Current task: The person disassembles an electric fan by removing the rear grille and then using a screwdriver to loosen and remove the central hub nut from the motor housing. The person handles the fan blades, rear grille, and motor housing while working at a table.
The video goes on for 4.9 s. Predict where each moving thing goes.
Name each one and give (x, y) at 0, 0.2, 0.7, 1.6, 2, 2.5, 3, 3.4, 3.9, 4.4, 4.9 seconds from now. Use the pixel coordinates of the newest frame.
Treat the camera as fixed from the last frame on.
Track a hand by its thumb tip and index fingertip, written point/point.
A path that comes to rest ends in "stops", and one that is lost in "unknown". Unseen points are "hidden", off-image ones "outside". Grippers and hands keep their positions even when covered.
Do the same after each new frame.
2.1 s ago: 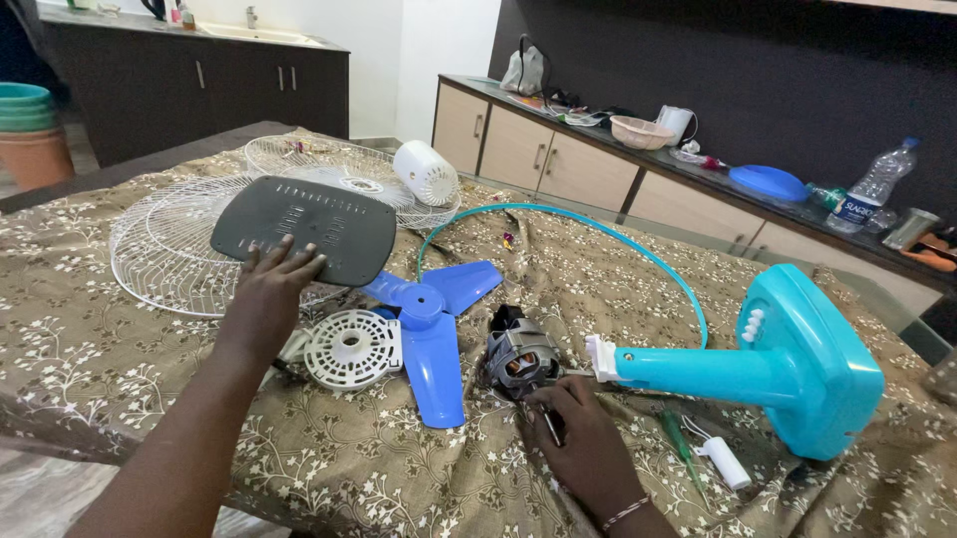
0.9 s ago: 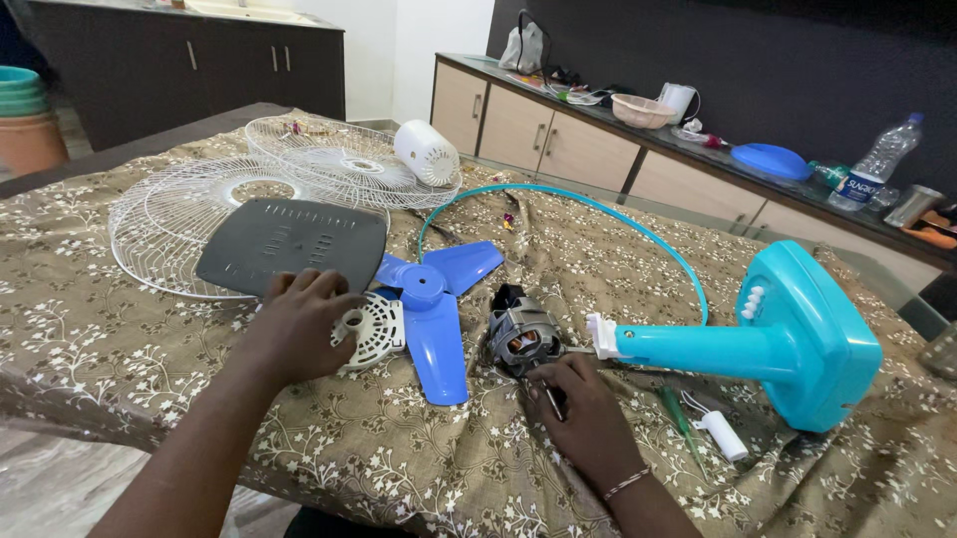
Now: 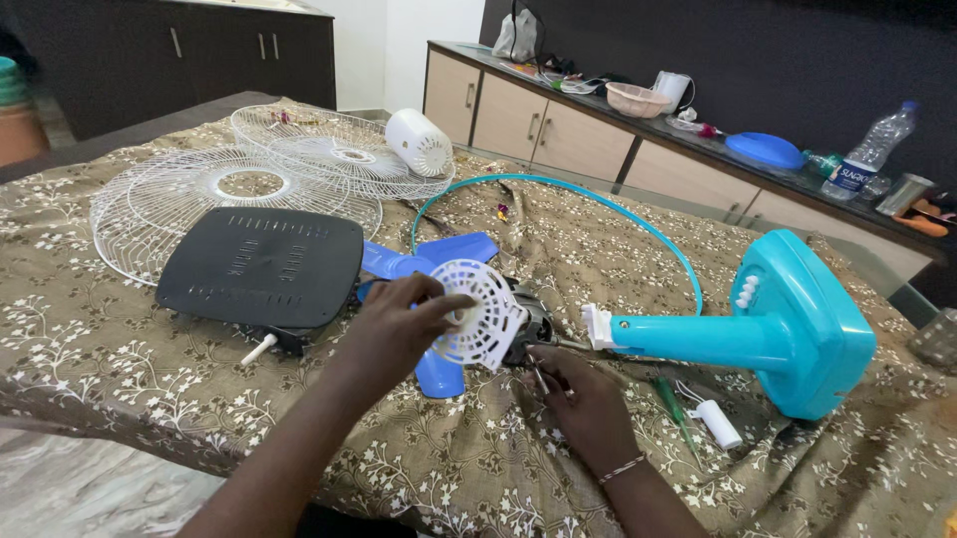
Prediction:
round white slotted motor cover: (473, 312) (510, 334) (525, 333) (544, 325) (544, 342) (529, 353) (531, 360) (549, 334) (564, 318) (559, 322) (538, 300)
grey metal fan motor: (529, 326) (529, 326) (529, 326) (506, 293) (498, 282) (529, 293) (531, 294) (518, 287) (510, 287) (508, 286) hidden
left hand: (452, 330)/(469, 305) (481, 354)/(505, 330) (493, 354)/(525, 327) (506, 362)/(507, 279) (514, 351)/(511, 270) (530, 322)/(512, 265) (519, 315)/(517, 275) (515, 316)/(502, 275) (509, 304)/(498, 273) stops
right hand: (538, 380)/(533, 349) (546, 380)/(544, 347) (558, 390)/(548, 346) (598, 346)/(572, 337) (596, 349)/(569, 334) (588, 354)/(566, 333) (592, 359)/(566, 342) (609, 345)/(591, 327) (608, 335)/(592, 328) (601, 335)/(584, 320) (573, 308)/(558, 310)

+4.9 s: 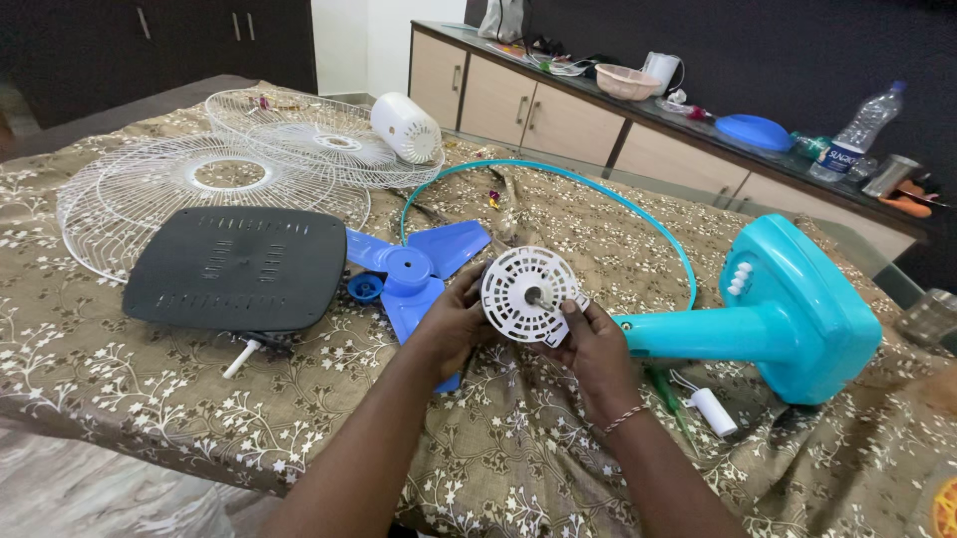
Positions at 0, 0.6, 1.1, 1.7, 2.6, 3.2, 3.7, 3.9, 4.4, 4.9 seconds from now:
round white slotted motor cover: (532, 294) (524, 290) (525, 299) (525, 299) (528, 306) (527, 311) stops
left hand: (500, 299)/(492, 268) (495, 277)/(496, 271) (507, 289)/(500, 276) (501, 289)/(501, 280) (508, 299)/(507, 282) (508, 296)/(507, 279) (509, 290)/(504, 280) stops
right hand: (570, 303)/(554, 304) (556, 295)/(548, 296) (584, 303)/(594, 313) (528, 319)/(522, 314) (539, 330)/(540, 309) (543, 325)/(547, 304) (541, 328)/(537, 312) (541, 324)/(538, 309) (540, 323)/(537, 309) (532, 328)/(536, 309)

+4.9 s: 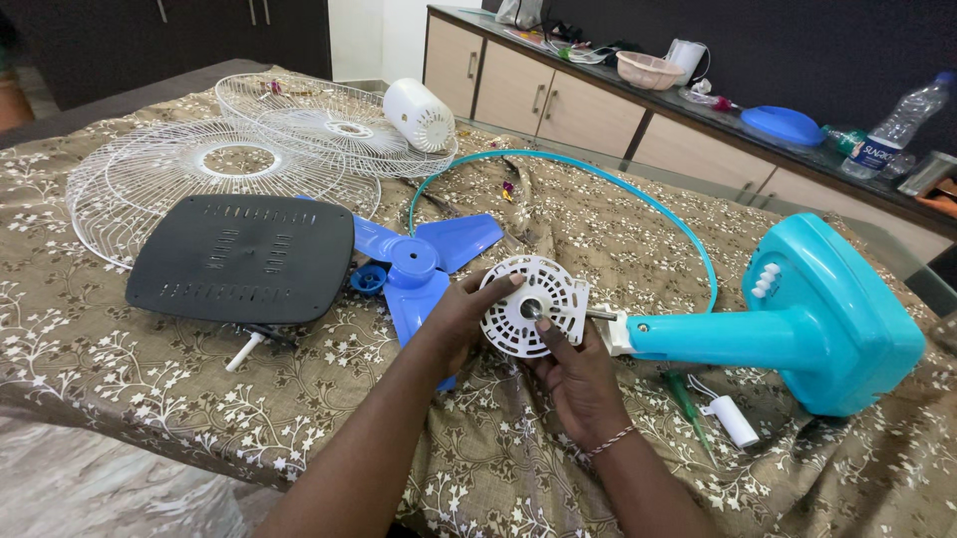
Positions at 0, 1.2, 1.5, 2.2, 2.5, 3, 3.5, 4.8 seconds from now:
round white slotted motor cover: (532, 306) (534, 305) (535, 305) (533, 306) (535, 306) (535, 305) (536, 303) (561, 300)
left hand: (515, 279)/(520, 278) (508, 279)/(517, 288) (516, 288)/(524, 283) (514, 289)/(521, 284) (515, 283)/(523, 283) (516, 279)/(523, 285) (523, 288)/(525, 285) (543, 287)/(550, 280)
right hand: (543, 325)/(547, 305) (543, 326)/(554, 308) (544, 324)/(554, 306) (543, 327)/(553, 304) (544, 325)/(553, 304) (544, 325)/(551, 304) (544, 324)/(552, 305) (571, 319)/(575, 303)

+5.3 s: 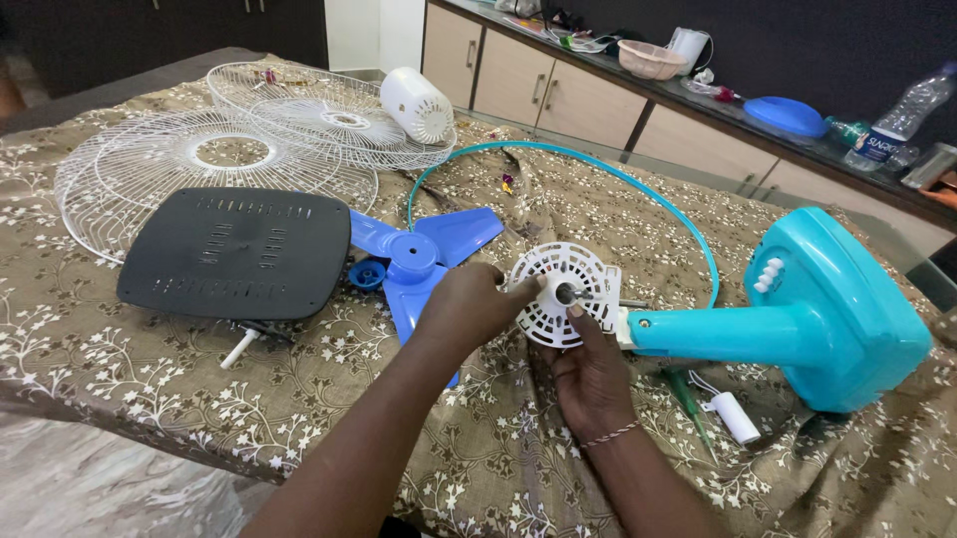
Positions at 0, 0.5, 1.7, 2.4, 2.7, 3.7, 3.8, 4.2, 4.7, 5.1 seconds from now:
black plastic base plate: (236, 253) (238, 251) (165, 249) (184, 179) (244, 165) (245, 177) stops
left hand: (539, 286)/(497, 291) (332, 312)/(308, 264) (247, 297)/(238, 246) (241, 191)/(261, 181) (252, 191)/(268, 180) (326, 266)/(323, 260) (328, 283)/(333, 281) (330, 292)/(342, 289) (323, 286)/(329, 285) (375, 269)/(366, 261)

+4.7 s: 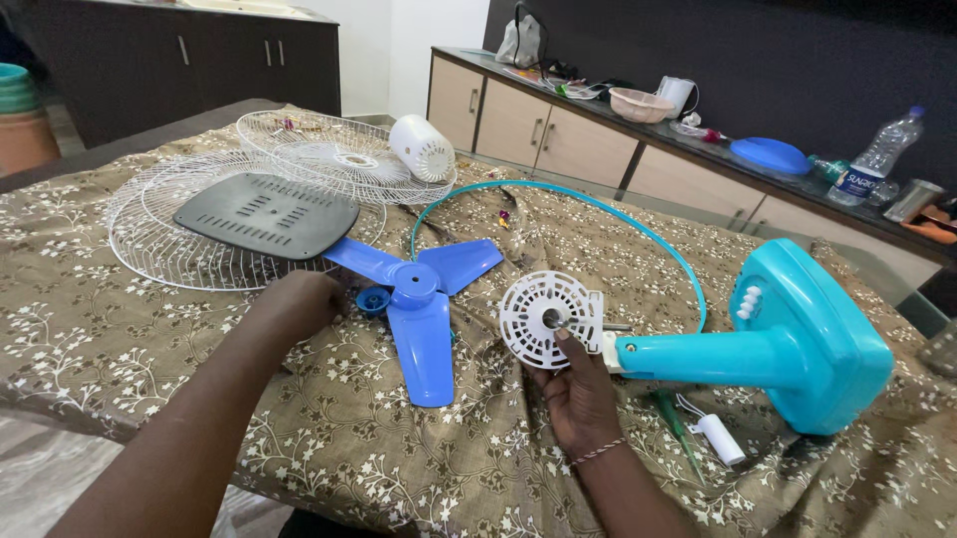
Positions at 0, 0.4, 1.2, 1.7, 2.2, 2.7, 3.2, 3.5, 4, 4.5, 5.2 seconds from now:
round white slotted motor cover: (550, 320) (552, 318) (553, 326) (549, 330) (549, 335) (550, 337) (548, 336) (548, 336) (541, 338) (543, 333) (547, 333)
left hand: (334, 314)/(339, 313) (382, 296)/(374, 290) (545, 307)/(530, 302) (545, 313)/(530, 305) (548, 303)/(536, 298) (546, 313)/(539, 305) (545, 313)/(531, 307) (542, 315)/(525, 312) (529, 319)/(514, 310) (538, 316)/(530, 305) (540, 313)/(540, 300)
right hand: (563, 337)/(562, 322) (563, 335)/(561, 324) (568, 342)/(560, 328) (562, 348)/(560, 329) (561, 355)/(557, 327) (561, 359)/(557, 329) (559, 358)/(559, 328) (558, 356)/(558, 323) stops

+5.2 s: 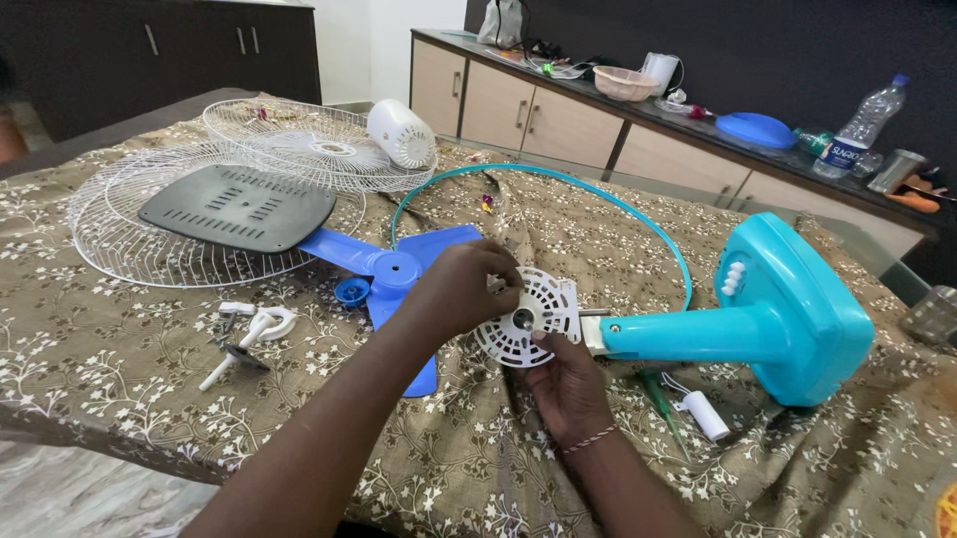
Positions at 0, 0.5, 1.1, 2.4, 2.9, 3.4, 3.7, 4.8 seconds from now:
round white slotted motor cover: (525, 317) (525, 316) (525, 318) (532, 323) (539, 330) (551, 344) (553, 348) (558, 357)
green screwdriver: (662, 407) (662, 407) (662, 407) (662, 407) (662, 407) (662, 407) (667, 411) (638, 455)
left hand: (516, 297)/(516, 284) (515, 299)/(514, 288) (521, 293)/(515, 288) (525, 309)/(521, 283) (534, 315)/(522, 289) (549, 333)/(538, 297) (553, 336)/(537, 293) (563, 350)/(554, 308)
right hand: (540, 335)/(535, 317) (542, 335)/(539, 311) (540, 337)/(535, 314) (547, 343)/(542, 317) (546, 359)/(552, 336) (659, 400)/(679, 374) (668, 410)/(677, 392) (598, 421)/(608, 384)

